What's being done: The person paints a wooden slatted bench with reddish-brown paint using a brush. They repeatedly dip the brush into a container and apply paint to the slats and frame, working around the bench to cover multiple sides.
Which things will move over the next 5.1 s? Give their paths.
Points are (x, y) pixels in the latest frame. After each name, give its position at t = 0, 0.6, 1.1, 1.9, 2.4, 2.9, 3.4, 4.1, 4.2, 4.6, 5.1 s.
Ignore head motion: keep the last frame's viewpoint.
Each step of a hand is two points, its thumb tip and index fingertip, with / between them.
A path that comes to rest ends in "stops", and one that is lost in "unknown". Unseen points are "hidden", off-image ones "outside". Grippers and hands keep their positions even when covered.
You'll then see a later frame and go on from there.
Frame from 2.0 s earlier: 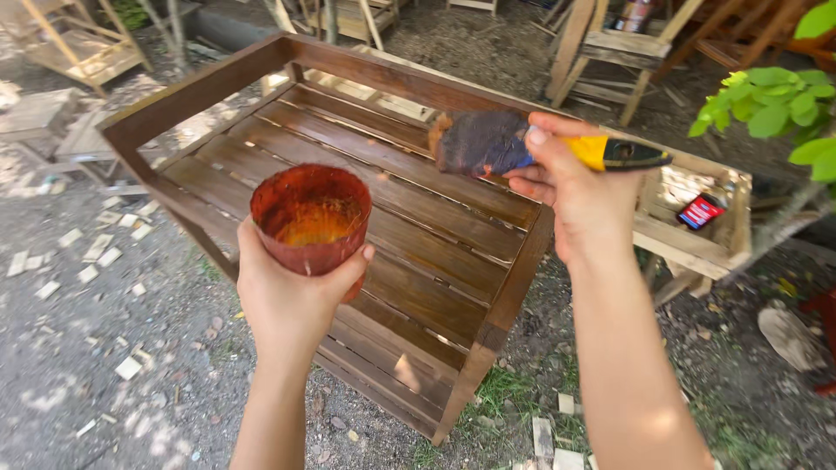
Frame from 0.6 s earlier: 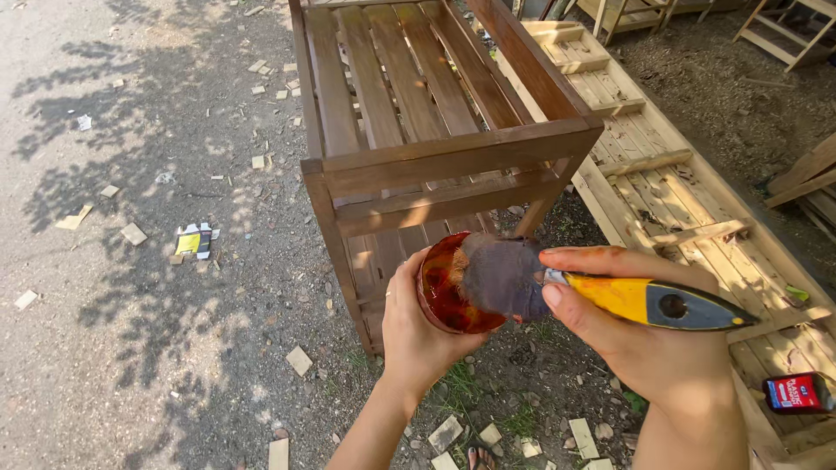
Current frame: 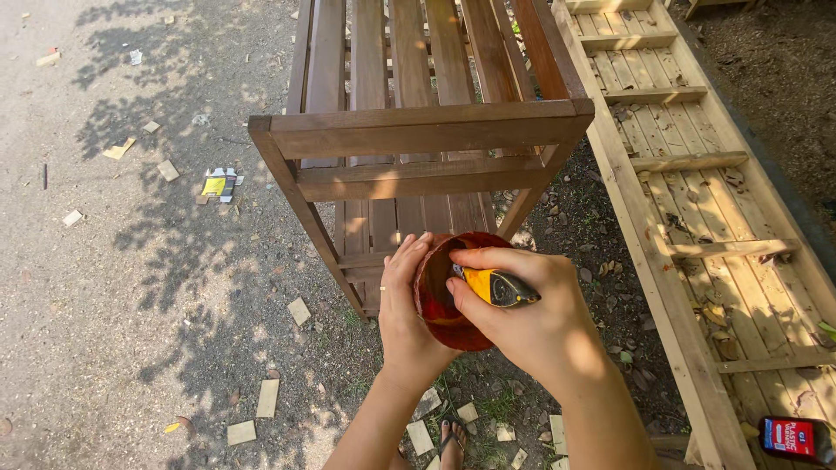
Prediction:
red paint cup: (457, 292) (443, 269) (404, 242) (285, 267) (253, 275) (246, 278) (244, 277) (234, 266) (232, 265) (222, 271) (222, 260)
paintbrush with yellow and black handle: (487, 285) (472, 279) (513, 281) (320, 189) (323, 182) (317, 193) (315, 211) (315, 206) (318, 222) (323, 223) (328, 223)
left hand: (479, 300)/(422, 246) (463, 298)/(406, 231) (431, 280)/(364, 223) (321, 287)/(250, 260) (293, 293)/(223, 266) (287, 291)/(214, 267) (286, 292)/(213, 266) (277, 283)/(206, 258) (277, 281)/(205, 257) (268, 286)/(198, 261) (267, 276)/(199, 250)
right hand: (453, 283)/(468, 254) (441, 277)/(443, 245) (495, 277)/(508, 250) (312, 195)/(303, 168) (320, 186)/(305, 171) (316, 193)/(300, 177) (310, 212)/(297, 195) (313, 213)/(300, 195) (319, 230)/(307, 213) (322, 226)/(313, 212) (325, 232)/(314, 218)

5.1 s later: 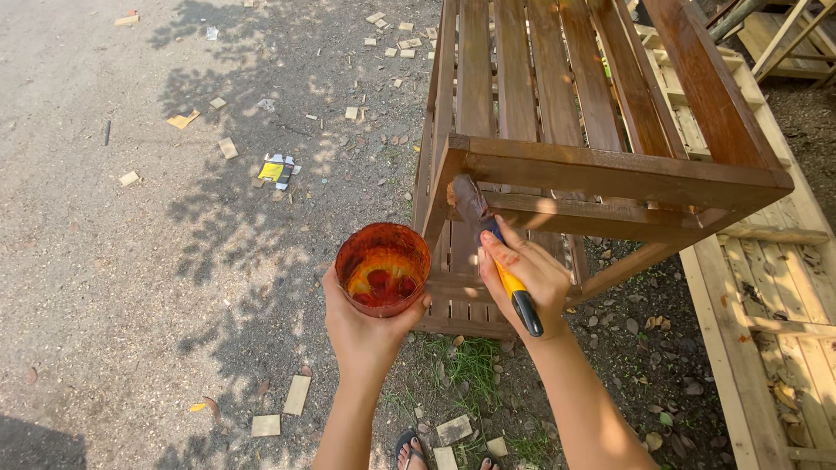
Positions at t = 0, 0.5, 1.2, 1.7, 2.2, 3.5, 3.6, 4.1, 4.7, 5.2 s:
red paint cup: (383, 270) (447, 259) (450, 268) (462, 262) (460, 252) (425, 280) (428, 279) (456, 258) (497, 254) (536, 264)
paintbrush with yellow and black handle: (496, 252) (677, 241) (541, 220) (581, 223) (724, 234) (596, 216) (526, 207) (615, 243) (712, 255) (623, 230)
left hand: (428, 295)/(359, 256) (494, 288)/(421, 242) (502, 286)/(427, 258) (512, 282)/(437, 251) (512, 274)/(433, 242) (480, 297)/(394, 270) (479, 298)/(395, 268) (507, 280)/(431, 249) (547, 282)/(470, 239) (584, 299)/(510, 248)
right hand: (487, 259)/(487, 245) (663, 230)/(673, 221) (537, 224)/(527, 216) (570, 225)/(562, 217) (697, 224)/(703, 223) (570, 210)/(570, 199) (517, 208)/(515, 199) (607, 239)/(599, 234) (699, 249)/(699, 240) (606, 233)/(609, 224)

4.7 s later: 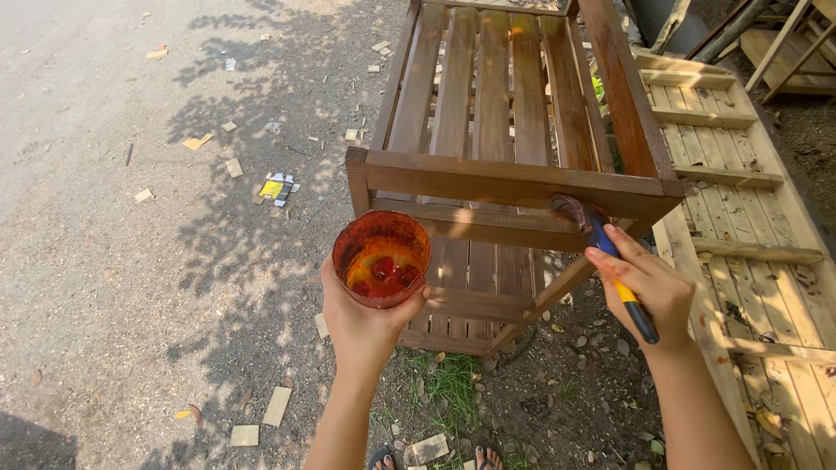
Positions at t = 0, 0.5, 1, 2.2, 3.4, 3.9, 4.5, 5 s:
red paint cup: (381, 258) (420, 269) (462, 264) (518, 302) (492, 292) (430, 284) (473, 295) (478, 291)
paintbrush with yellow and black handle: (609, 264) (510, 238) (727, 258) (695, 342) (616, 267) (530, 272) (557, 317) (575, 314)
left hand: (428, 285)/(358, 245) (464, 302)/(399, 253) (504, 301)/(439, 247) (539, 347)/(493, 264) (517, 332)/(456, 268) (465, 319)/(394, 264) (485, 330)/(445, 260) (493, 324)/(443, 259)
right hand: (600, 258)/(594, 249) (499, 241)/(492, 231) (711, 255)/(722, 246) (652, 333)/(666, 311) (605, 263)/(620, 248) (516, 263)/(526, 250) (538, 320)/(538, 297) (556, 318)/(561, 291)

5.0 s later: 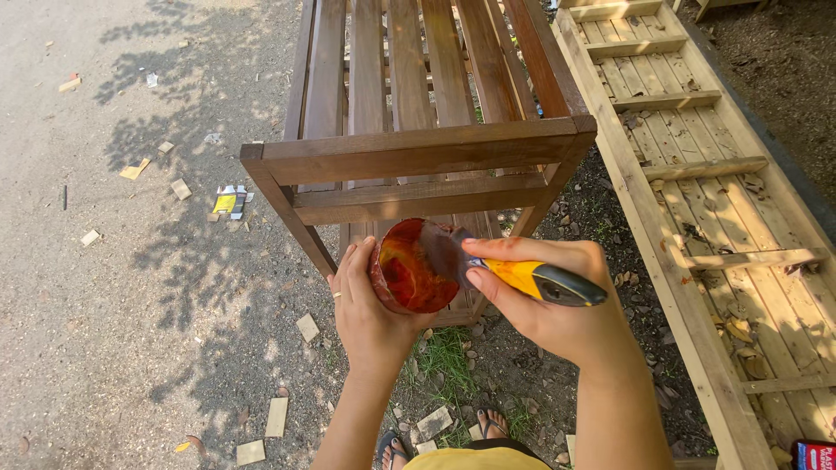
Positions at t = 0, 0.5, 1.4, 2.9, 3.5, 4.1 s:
red paint cup: (414, 266) (420, 252) (430, 253) (395, 262) (448, 262) (476, 260)
paintbrush with yellow and black handle: (496, 270) (518, 253) (576, 270) (672, 205) (607, 226) (639, 192)
left hand: (438, 295)/(369, 242) (458, 287)/(388, 237) (449, 289)/(394, 234) (436, 287)/(364, 248) (488, 295)/(415, 244) (515, 294)/(442, 240)
right hand: (479, 278)/(479, 251) (504, 258)/(508, 233) (563, 285)/(556, 260) (655, 201)/(666, 194) (594, 223)/(598, 215) (626, 198)/(631, 193)

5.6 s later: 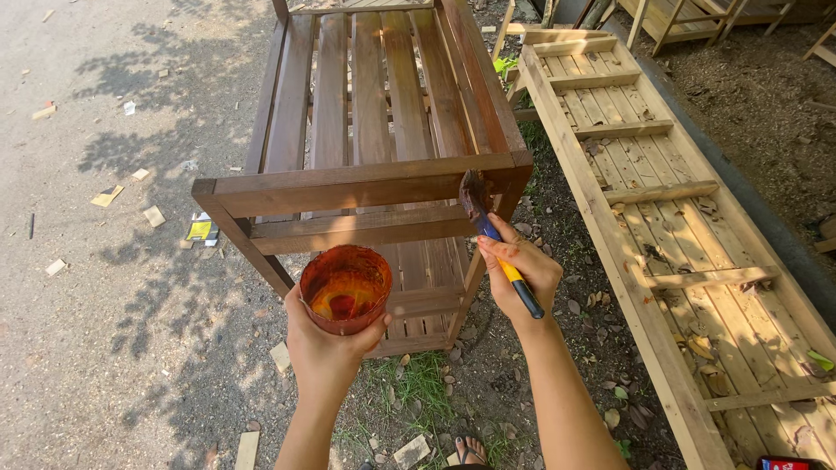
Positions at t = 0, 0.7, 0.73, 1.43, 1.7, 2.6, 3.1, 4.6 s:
red paint cup: (345, 290) (308, 301) (299, 305) (306, 295) (324, 292) (298, 296) (233, 328) (216, 317)
paintbrush with yellow and black handle: (498, 245) (451, 244) (428, 245) (550, 218) (455, 214) (501, 222) (275, 231) (286, 222)
left hand: (388, 313)/(319, 276) (352, 326)/(278, 295) (345, 328)/(270, 297) (352, 317)/(280, 290) (369, 316)/(298, 284) (343, 315)/(271, 288) (282, 343)/(200, 321) (263, 330)/(180, 313)
right hand: (481, 248)/(481, 243) (434, 245)/(438, 240) (415, 247)/(417, 240) (532, 219)/(538, 214) (448, 221)/(453, 212) (487, 231)/(494, 224) (261, 241)/(260, 233) (284, 231)/(284, 225)

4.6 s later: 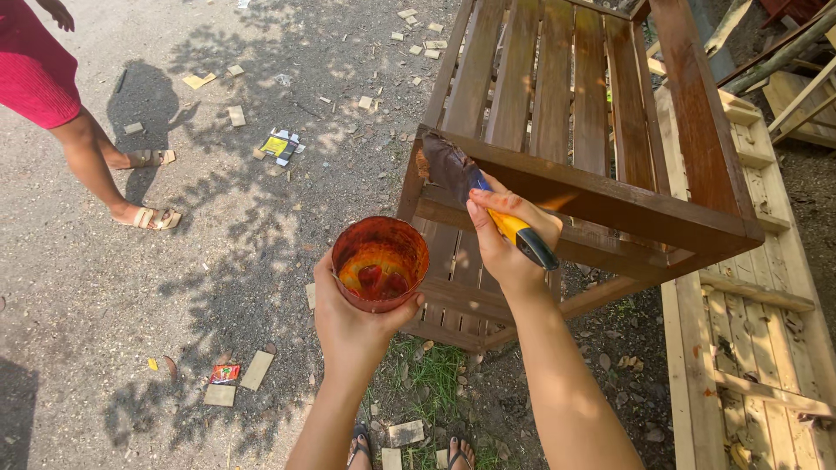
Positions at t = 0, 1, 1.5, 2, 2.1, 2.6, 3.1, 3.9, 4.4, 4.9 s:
red paint cup: (379, 264) (348, 277) (356, 269) (369, 265) (373, 265) (372, 261) (381, 263) (451, 267) (451, 261) (469, 257)
paintbrush with yellow and black handle: (486, 198) (422, 243) (540, 239) (538, 238) (495, 223) (477, 226) (470, 220) (625, 276) (670, 287) (700, 300)
left hand: (419, 296)/(346, 246) (392, 302)/(318, 264) (402, 296)/(323, 252) (413, 293)/(340, 247) (417, 293)/(344, 247) (414, 290)/(347, 245) (426, 291)/(357, 248) (489, 304)/(428, 248) (491, 298)/(428, 243) (508, 293)/(448, 239)
right hand: (478, 206)/(483, 201) (419, 251)/(414, 244) (532, 222)/(542, 219) (530, 215)/(536, 231) (486, 202)/(494, 223) (470, 210)/(480, 233) (463, 200)/(477, 216) (625, 254)/(625, 272) (672, 265)/(672, 283) (701, 274)/(702, 294)

